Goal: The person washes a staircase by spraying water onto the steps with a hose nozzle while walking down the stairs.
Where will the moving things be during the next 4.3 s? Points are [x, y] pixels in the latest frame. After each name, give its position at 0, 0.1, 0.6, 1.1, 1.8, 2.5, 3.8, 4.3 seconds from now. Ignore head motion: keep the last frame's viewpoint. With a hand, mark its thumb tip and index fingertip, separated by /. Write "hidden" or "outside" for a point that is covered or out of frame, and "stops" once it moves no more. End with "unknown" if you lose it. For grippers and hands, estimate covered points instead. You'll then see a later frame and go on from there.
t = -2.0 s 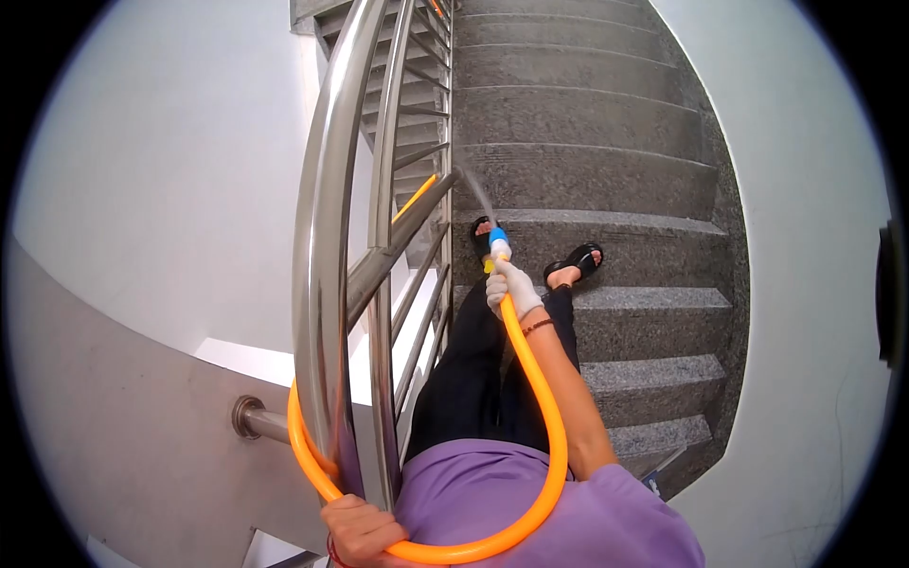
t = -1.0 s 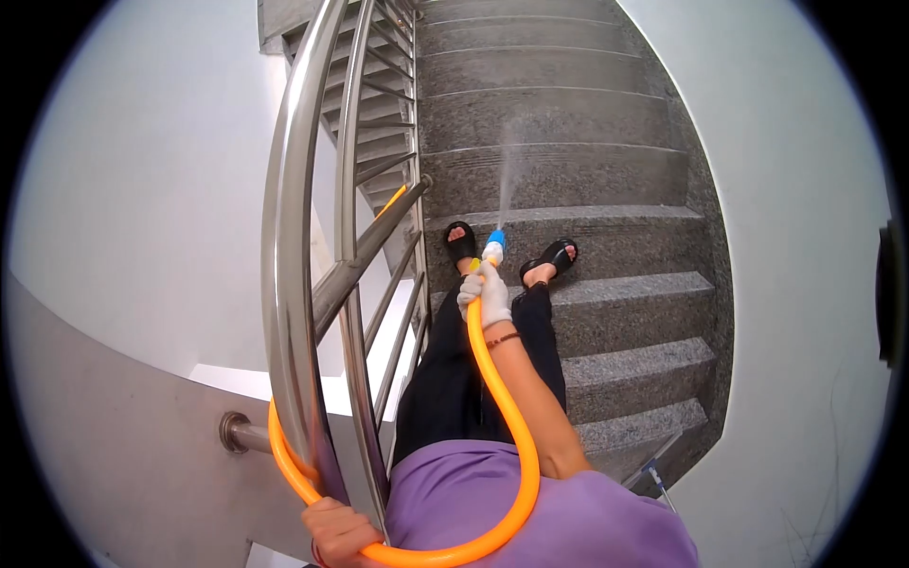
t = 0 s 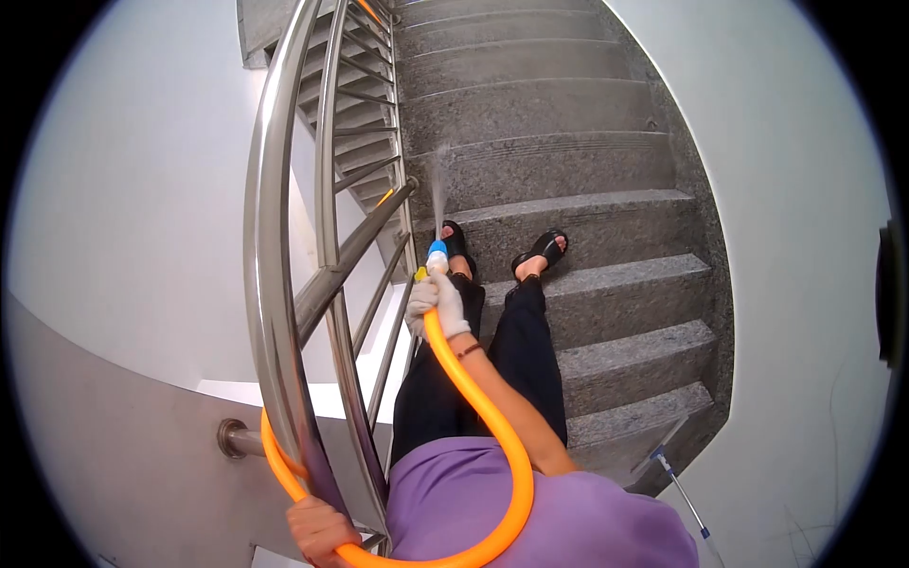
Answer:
orange hose with blue spray nozzle: [516, 454] [511, 454] [503, 451] [523, 436] [619, 464] [679, 444] [691, 421] [698, 426]
left hand: [388, 562]/[355, 539] [388, 560]/[355, 539] [390, 566]/[357, 538] [423, 549]/[371, 529] [563, 565]/[513, 560] [646, 528]/[623, 525] [645, 508]/[618, 510] [644, 512]/[618, 512]
right hand: [436, 264]/[440, 285] [439, 266]/[440, 286] [408, 263]/[405, 282] [496, 231]/[492, 244] [581, 289]/[575, 302] [640, 279]/[639, 296] [699, 256]/[695, 270] [695, 261]/[697, 274]

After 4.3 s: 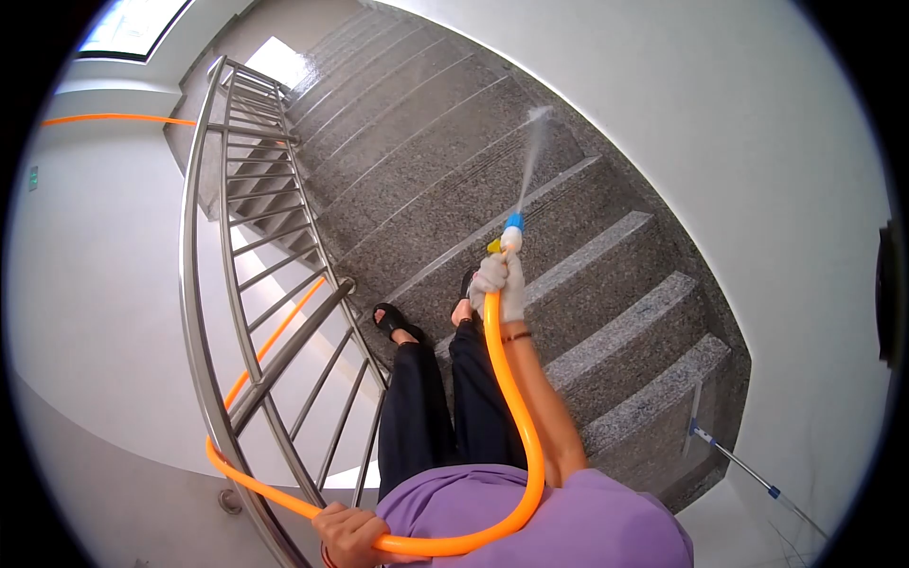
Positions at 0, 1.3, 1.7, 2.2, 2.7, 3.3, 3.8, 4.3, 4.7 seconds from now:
orange hose with blue spray nozzle: [533, 447] [406, 467] [406, 423] [459, 377] [462, 385] [443, 369] [400, 339] [402, 322] [393, 320]
long-handled floor squeegee: [774, 491] [774, 491] [774, 491] [774, 491] [766, 486] [822, 411] [740, 256] [673, 166] [645, 146]
left hand: [428, 548]/[373, 538] [410, 499]/[419, 515] [401, 439]/[406, 461] [435, 445]/[426, 461] [439, 465]/[430, 485] [444, 412]/[441, 430] [406, 369]/[417, 389] [407, 353]/[415, 374] [399, 362]/[408, 385]
right hand: [513, 249]/[509, 264] [378, 359]/[378, 372] [660, 444]/[651, 439] [755, 503]/[744, 507] [782, 487]/[779, 484] unknown

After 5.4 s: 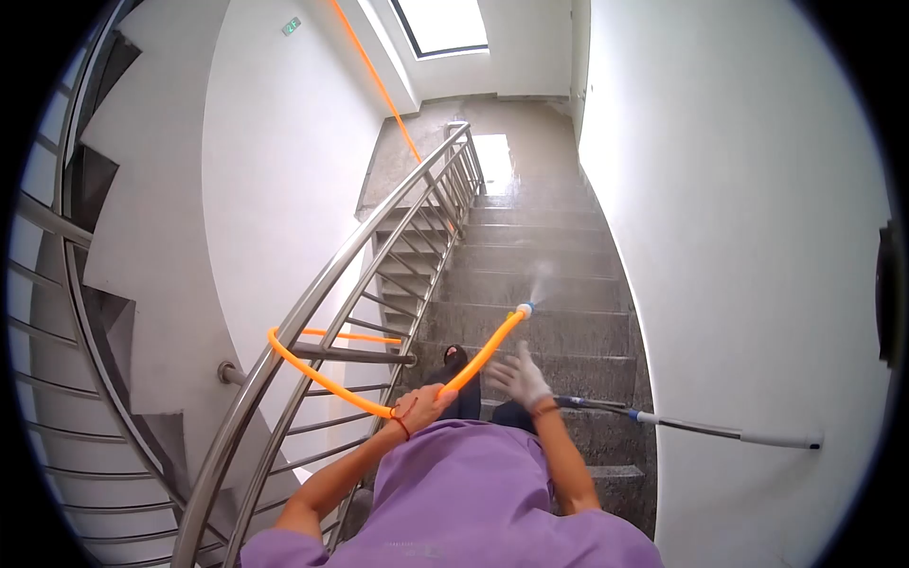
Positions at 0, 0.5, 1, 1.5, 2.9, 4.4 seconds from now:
orange hose with blue spray nozzle: [472, 369] [417, 352] [392, 347] [390, 338] [395, 332] [341, 339]
left hand: [452, 394]/[441, 403] [307, 335]/[297, 338] [295, 318]/[287, 325] [300, 334]/[294, 339] [298, 324]/[290, 330] [283, 336]/[273, 330]
right hand: [525, 345]/[508, 356] [547, 297]/[541, 305] [414, 326]/[413, 329] [411, 318]/[408, 322] [409, 294]/[418, 297] [272, 312]/[269, 303]

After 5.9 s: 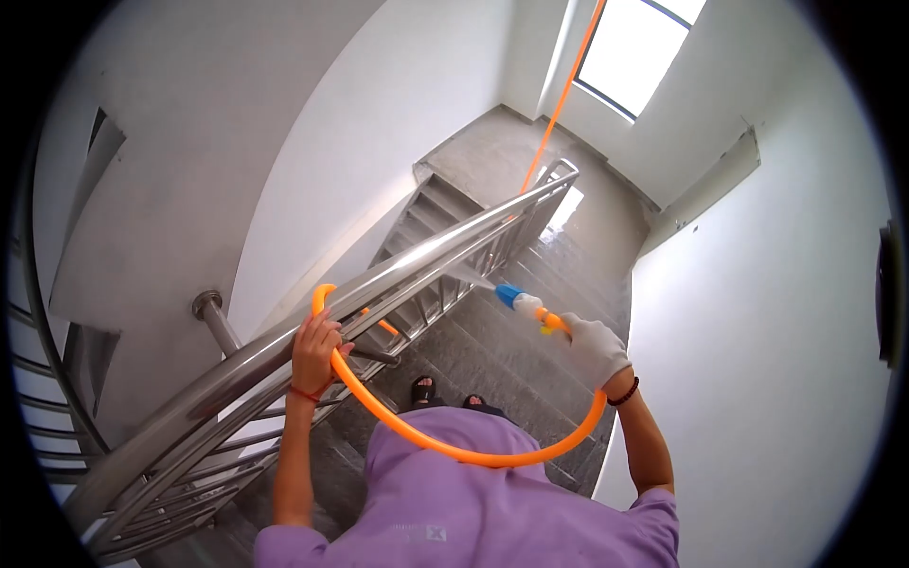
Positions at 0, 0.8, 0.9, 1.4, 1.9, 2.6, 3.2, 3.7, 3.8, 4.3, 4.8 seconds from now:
orange hose with blue spray nozzle: [497, 460] [479, 413] [479, 411] [481, 415] [453, 476] [455, 462] [489, 450] [471, 439] [462, 453] [441, 457] [438, 415]
left hand: [351, 343]/[334, 344] [350, 341]/[332, 338] [350, 341]/[332, 338] [347, 341]/[330, 339] [343, 343]/[329, 339] [334, 354]/[329, 336] [349, 354]/[341, 344] [362, 349]/[344, 348] [360, 346]/[343, 346] [371, 320]/[350, 322] [381, 299]/[357, 310]
right hand: [568, 326]/[572, 324] [617, 264]/[621, 272] [621, 261]/[629, 268] [623, 262]/[634, 272] [528, 323]/[532, 315] [437, 364]/[423, 330] [562, 337]/[566, 344] [577, 333]/[577, 342] [550, 347]/[551, 358] [462, 396]/[459, 400] [434, 358]/[430, 363]

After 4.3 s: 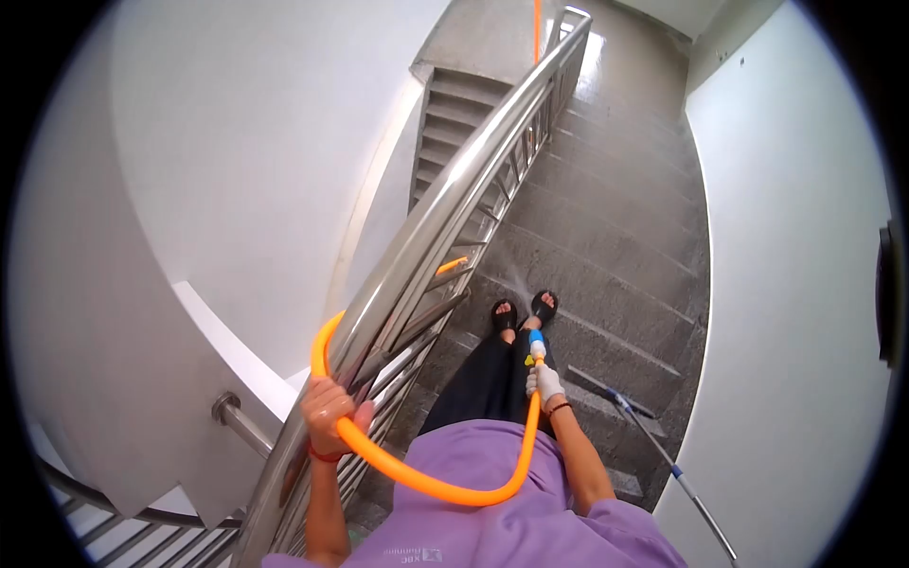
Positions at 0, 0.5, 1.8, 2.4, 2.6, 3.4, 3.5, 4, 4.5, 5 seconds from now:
orange hose with blue spray nozzle: [511, 488] [500, 443] [506, 419] [508, 422] [509, 420] [499, 414] [500, 415] [517, 412] [507, 422] [515, 415]
left hand: [369, 401]/[344, 417] [368, 371]/[347, 393] [369, 352]/[348, 371] [373, 355]/[354, 371] [373, 356]/[352, 371] [372, 349]/[348, 366] [373, 349]/[348, 366] [376, 354]/[356, 366] stops
right hand: [536, 362]/[534, 369] [493, 322]/[490, 332] [498, 300]/[494, 308] [533, 307]/[528, 314] [552, 317]/[546, 323] [507, 291]/[503, 297] [515, 292]/[512, 299] [550, 304]/[546, 312] [509, 297]/[505, 304] [534, 303]/[532, 310]

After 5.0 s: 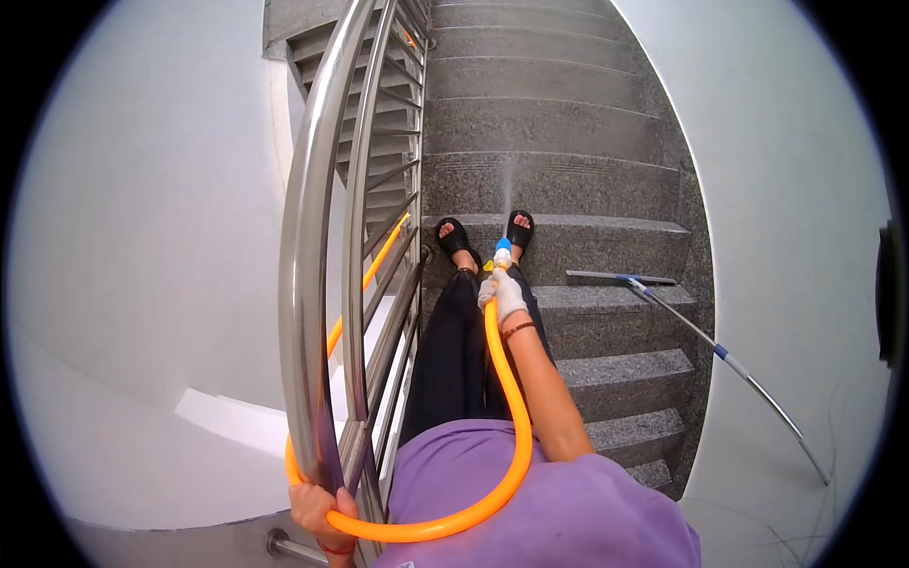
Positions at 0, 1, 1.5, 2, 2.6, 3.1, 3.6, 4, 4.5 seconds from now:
orange hose with blue spray nozzle: [523, 452] [543, 413] [607, 408] [584, 384] [584, 324] [648, 323] [645, 322] [645, 321] [630, 348]
left hand: [341, 488]/[332, 512] [315, 451]/[317, 480] [493, 458]/[484, 492] [510, 314]/[481, 330] [531, 271]/[509, 280] [679, 250]/[674, 254] [694, 245]/[696, 259] [688, 264]/[686, 276] [671, 279]/[663, 290]
right hand: [494, 266]/[495, 278] [585, 259]/[589, 273] [639, 251]/[639, 265] [591, 225]/[587, 239] [630, 224]/[624, 228] [665, 245]/[657, 247] [635, 237]/[632, 242] [666, 228]/[659, 232] [665, 271]/[657, 277]

